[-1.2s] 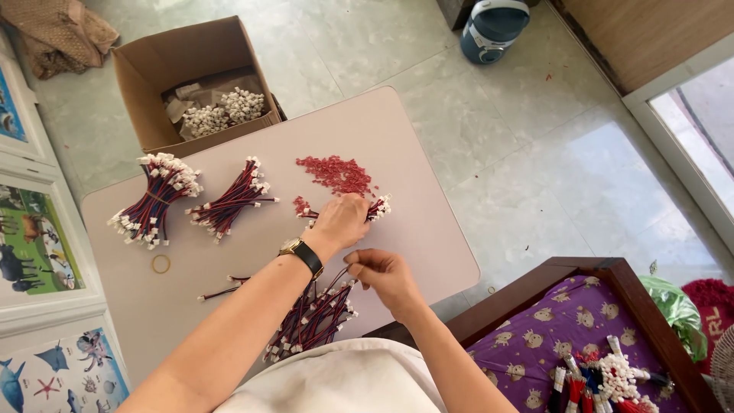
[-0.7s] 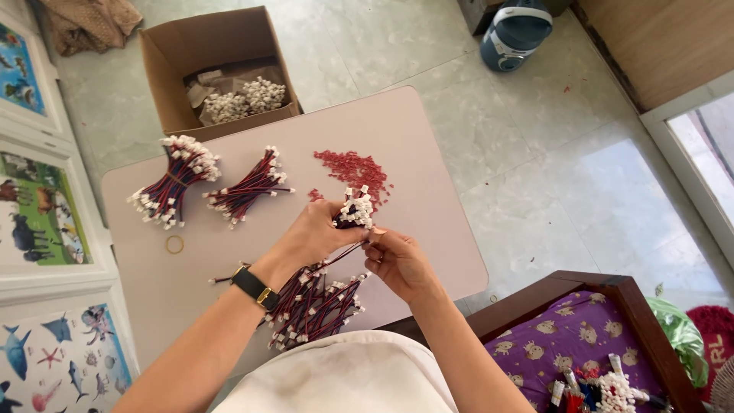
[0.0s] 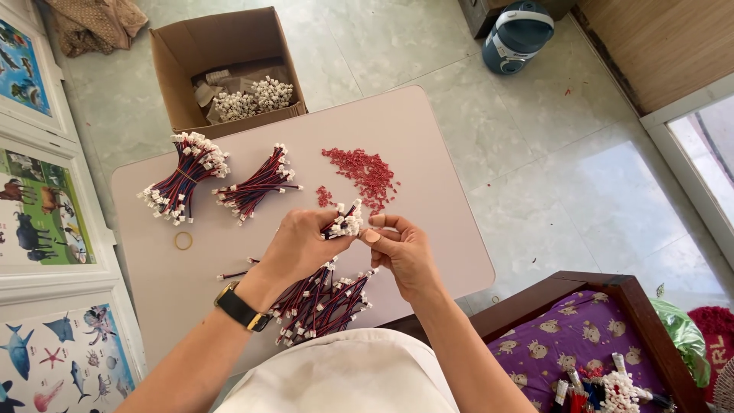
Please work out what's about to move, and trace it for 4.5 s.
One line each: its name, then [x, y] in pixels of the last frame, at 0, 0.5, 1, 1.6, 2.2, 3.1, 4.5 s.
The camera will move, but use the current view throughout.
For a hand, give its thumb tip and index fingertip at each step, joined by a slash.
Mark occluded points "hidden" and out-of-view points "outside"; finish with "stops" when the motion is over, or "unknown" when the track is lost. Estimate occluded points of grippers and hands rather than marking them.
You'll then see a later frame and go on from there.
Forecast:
bundle of red and blue wires with white connectors: [342, 224] [340, 225] [335, 222] [333, 221] [272, 210] [257, 180] [257, 180]
single red and blue wire with white connectors: hidden hidden hidden hidden hidden [354, 293] [390, 274]
left hand: [357, 240]/[334, 245] [354, 241]/[334, 251] [353, 237]/[338, 237] [353, 251]/[347, 242] [303, 234]/[272, 239] [326, 205]/[329, 197] [404, 211]/[401, 210]
right hand: [366, 234]/[373, 224] [363, 231]/[359, 233] [362, 226]/[358, 228] [363, 229]/[360, 226] [370, 250]/[373, 227] [379, 281]/[374, 275] [425, 263]/[417, 258]

